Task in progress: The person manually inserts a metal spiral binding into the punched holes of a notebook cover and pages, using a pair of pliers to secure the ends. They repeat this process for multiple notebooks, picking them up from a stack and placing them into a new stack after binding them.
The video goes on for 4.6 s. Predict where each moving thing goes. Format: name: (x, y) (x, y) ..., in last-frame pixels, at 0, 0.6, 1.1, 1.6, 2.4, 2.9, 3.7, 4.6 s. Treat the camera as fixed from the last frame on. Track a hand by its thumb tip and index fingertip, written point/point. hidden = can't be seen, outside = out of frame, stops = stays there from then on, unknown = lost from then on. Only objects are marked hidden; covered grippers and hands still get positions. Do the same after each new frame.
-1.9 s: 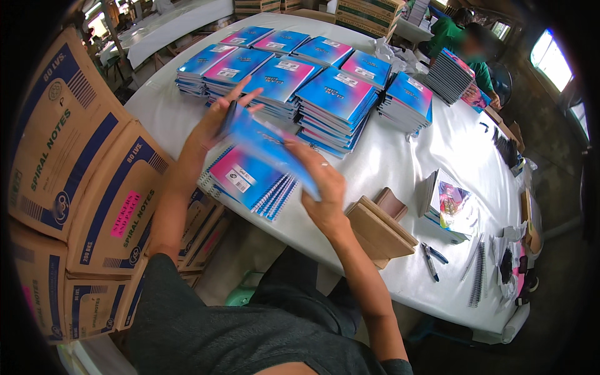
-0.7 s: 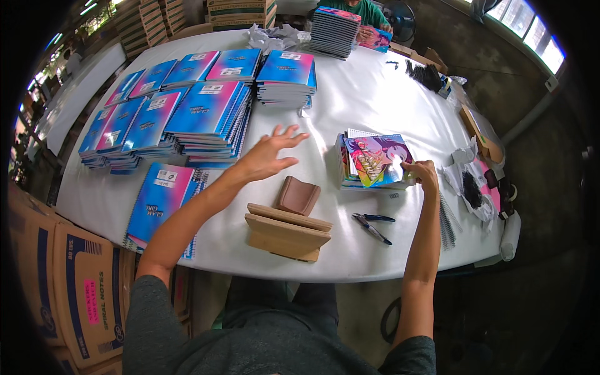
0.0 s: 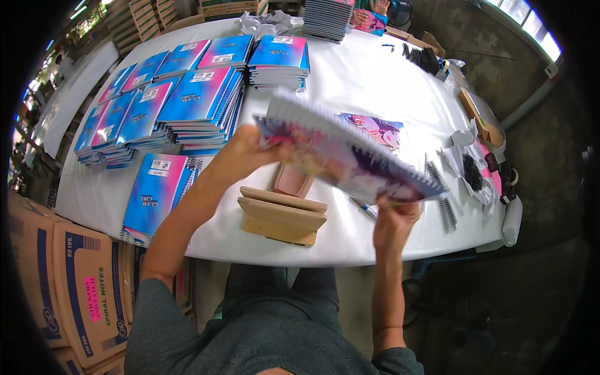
blue and pink notebook: (347, 157) (288, 202) (294, 201) (294, 201) (277, 199) (277, 202) (277, 201) (293, 201)
brown rectangular pad: (293, 181) (293, 181) (293, 181) (293, 181) (293, 181) (293, 181) (355, 202) (338, 187)
metal spiral coil: hidden (427, 188) (430, 172) (425, 184) (362, 211) (368, 223) (365, 219) (331, 206)
left hand: (293, 154)/(297, 138) (262, 210)/(243, 156) (225, 192)/(200, 147) (316, 207)/(314, 151) (335, 213)/(351, 181) (342, 229)/(357, 196) (331, 218)/(340, 155) (303, 208)/(305, 146)
right hand: (376, 194)/(393, 181) (308, 230)/(337, 199) (424, 167)/(428, 168) (411, 177)/(407, 165) (362, 213)/(361, 204) (358, 197)/(357, 197) (380, 207)/(355, 199) (363, 195)/(326, 189)

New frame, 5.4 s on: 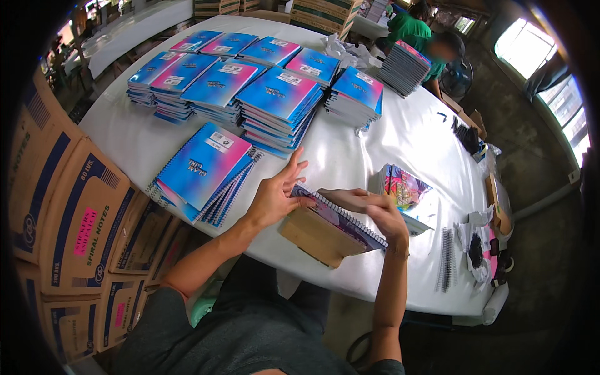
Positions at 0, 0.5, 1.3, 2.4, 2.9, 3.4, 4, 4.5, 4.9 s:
blue and pink notebook: (337, 221) (343, 222) (332, 207) (217, 147) (205, 168) stops
blue and pink notebook: (409, 190) (409, 190) (409, 190) (409, 190) (412, 198) (387, 222) (347, 229) (342, 227) (342, 227)
brown rectangular pad: (345, 200) (344, 197) hidden (330, 198) stops
metal spiral coil: (342, 215) (346, 215) (358, 238) (231, 165) (232, 176) (232, 187) stops
left hand: (315, 208)/(300, 147) (315, 203)/(305, 149) (339, 261)/(352, 230) (209, 203)/(221, 167) (269, 193)/(289, 163) (356, 203)/(368, 188) (315, 215)/(316, 174) (293, 186)/(274, 138) (321, 196)/(322, 145)
right hand: (365, 214)/(345, 207) (354, 206)/(340, 203) (386, 262)/(396, 247) (406, 243)/(413, 232) (435, 213)/(438, 219) (391, 250)/(411, 242) (350, 260)/(371, 246) (442, 241)/(447, 242) (451, 239)/(454, 240)

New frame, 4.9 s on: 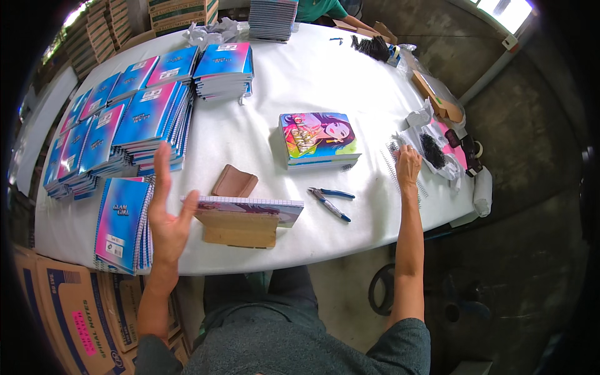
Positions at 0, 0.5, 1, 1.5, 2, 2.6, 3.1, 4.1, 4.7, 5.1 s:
blue and pink notebook: (246, 208) (246, 208) (236, 207) (233, 206) (235, 207) (225, 207) (240, 208) (240, 211) (230, 208) (224, 205)
brown rectangular pad: (234, 183) (234, 183) (234, 183) (234, 183) (228, 183) (314, 197) (293, 191) (259, 176) (227, 179) hidden
metal spiral coil: (396, 157) (397, 158) (323, 201) (312, 209) (319, 231) (316, 214) (297, 208) (252, 206) (216, 204) (203, 200)
left hand: (200, 194)/(168, 149) (279, 213)/(276, 154) (295, 211)/(303, 182) (302, 215)/(308, 183) (317, 233)/(323, 193) (292, 216)/(293, 155) (275, 214)/(272, 152) (228, 206)/(192, 149) (220, 205)/(178, 156) (208, 188)/(221, 164)
right hand: (395, 151)/(399, 150) (388, 157)/(389, 150) (325, 204)/(319, 195) (318, 212)/(315, 206) (240, 201)/(235, 185) (336, 199)/(308, 191) (318, 190)/(293, 188) (276, 172)/(253, 178) (240, 178)/(228, 179) (252, 191)/(244, 180)

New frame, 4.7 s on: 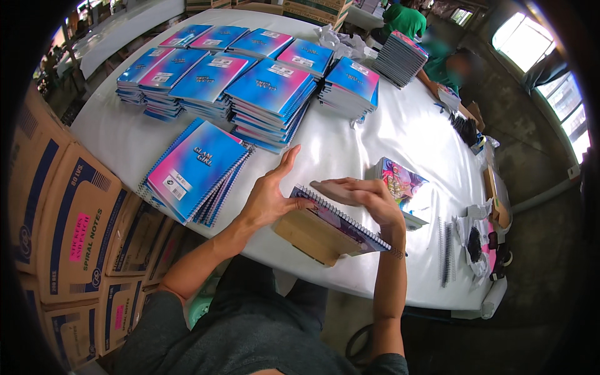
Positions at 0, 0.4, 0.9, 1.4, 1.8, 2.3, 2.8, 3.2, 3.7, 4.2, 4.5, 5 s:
blue and pink notebook: (339, 222) (350, 220) (338, 207) (338, 205) (318, 198) (206, 114) (186, 163) (194, 164) stops
blue and pink notebook: (403, 185) (403, 185) (403, 185) (403, 185) (403, 185) (403, 185) (403, 185) (412, 195) (408, 184) (336, 220) stops
blue-handled pliers: (401, 257) (401, 257) (392, 247) (350, 271) (368, 249) (382, 243) (392, 238) stops
metal spiral coil: (345, 217) (355, 211) (359, 236) (363, 232) (334, 195) (207, 87) (158, 159) (162, 155) (166, 150) stops
metal spiral coil: hidden hidden hidden hidden hidden hidden hidden hidden hidden hidden (443, 242) (440, 222)
left hand: (314, 210)/(298, 145) (328, 195)/(338, 177) (334, 247)/(356, 224) (342, 245)/(358, 220) (314, 199)/(332, 170) (136, 139)/(158, 88) (179, 136)/(186, 116) (192, 127)/(197, 95) (361, 171)/(349, 123) (313, 208)/(320, 174) (284, 205)/(281, 153) (346, 230)/(355, 166)
right hand: (351, 199)/(334, 192) (341, 211)/(336, 197) (384, 257)/(395, 244) (339, 273)/(354, 257) (374, 252)/(370, 238) (353, 216)/(392, 190) (218, 191)/(200, 175) (426, 197)/(430, 205) (436, 211)/(440, 218) (351, 253)/(359, 241) (402, 240)/(407, 228) (439, 226)/(441, 215)

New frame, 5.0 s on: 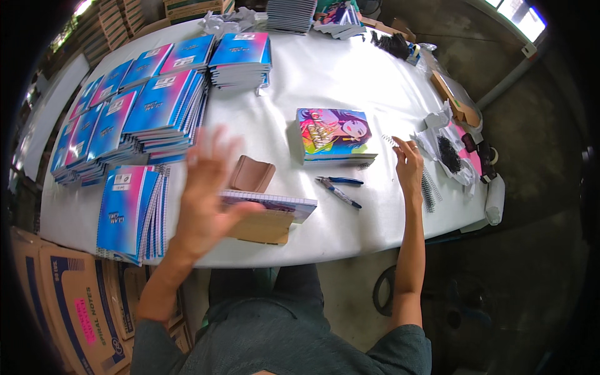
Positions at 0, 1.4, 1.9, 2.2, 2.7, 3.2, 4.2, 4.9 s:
blue and pink notebook: (264, 204) (244, 198) (242, 201) (238, 202) (252, 202) (257, 202) (255, 198) (256, 196)
brown rectangular pad: (252, 175) (252, 175) (260, 174) (320, 188) (308, 183) (295, 184) (236, 178) (230, 174)
metal spiral coil: (394, 146) (349, 198) (339, 228) (337, 204) (329, 205) (304, 200) (254, 193) (257, 188)
left hand: (259, 208)/(232, 139) (317, 220)/(326, 184) (323, 229)/(336, 183) (308, 218)/(306, 155) (290, 212)/(286, 149) (271, 207)/(260, 146) (232, 196)/(185, 145) (225, 190)/(193, 149)
right hand: (396, 151)/(393, 139) (335, 212)/(328, 201) (270, 190)/(260, 175) (332, 197)/(317, 189) (330, 187)/(302, 182) (317, 187)/(283, 183) (269, 173)/(253, 174) (238, 175)/(237, 172)

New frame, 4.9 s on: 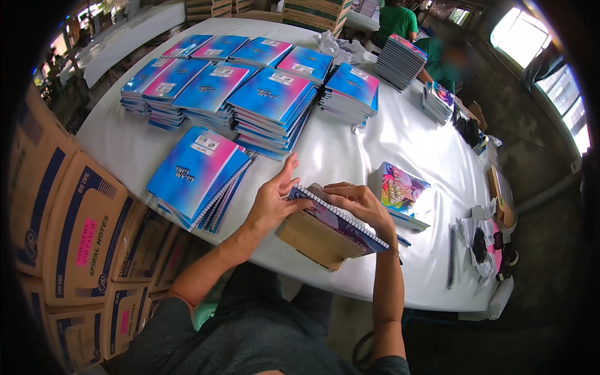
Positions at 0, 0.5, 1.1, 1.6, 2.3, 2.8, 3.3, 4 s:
blue and pink notebook: (337, 222) (333, 182) (325, 200) (322, 198) (198, 166) (202, 174) stops
blue and pink notebook: (405, 190) (405, 190) (405, 190) (405, 190) (405, 190) (416, 197) (379, 229) (336, 227)
blue-handled pliers: (401, 246) (392, 241) (352, 278) (346, 276) (406, 254) stops
metal spiral coil: (342, 216) (340, 181) (356, 224) (352, 226) (221, 187) (223, 192) stops
left hand: (314, 205)/(294, 155) (313, 191)/(325, 151) (335, 247)/(352, 221) (333, 244)/(351, 219) (184, 243)/(206, 195) (315, 186)/(330, 148) (342, 207)/(354, 199) (305, 224)/(297, 167)
right hand: (332, 199)/(324, 194) (387, 247)/(397, 232) (340, 279)/(353, 258) (348, 273)/(340, 263) (433, 213)/(438, 212) (436, 205)/(440, 209) (390, 258)/(405, 251) (346, 266)/(370, 238)

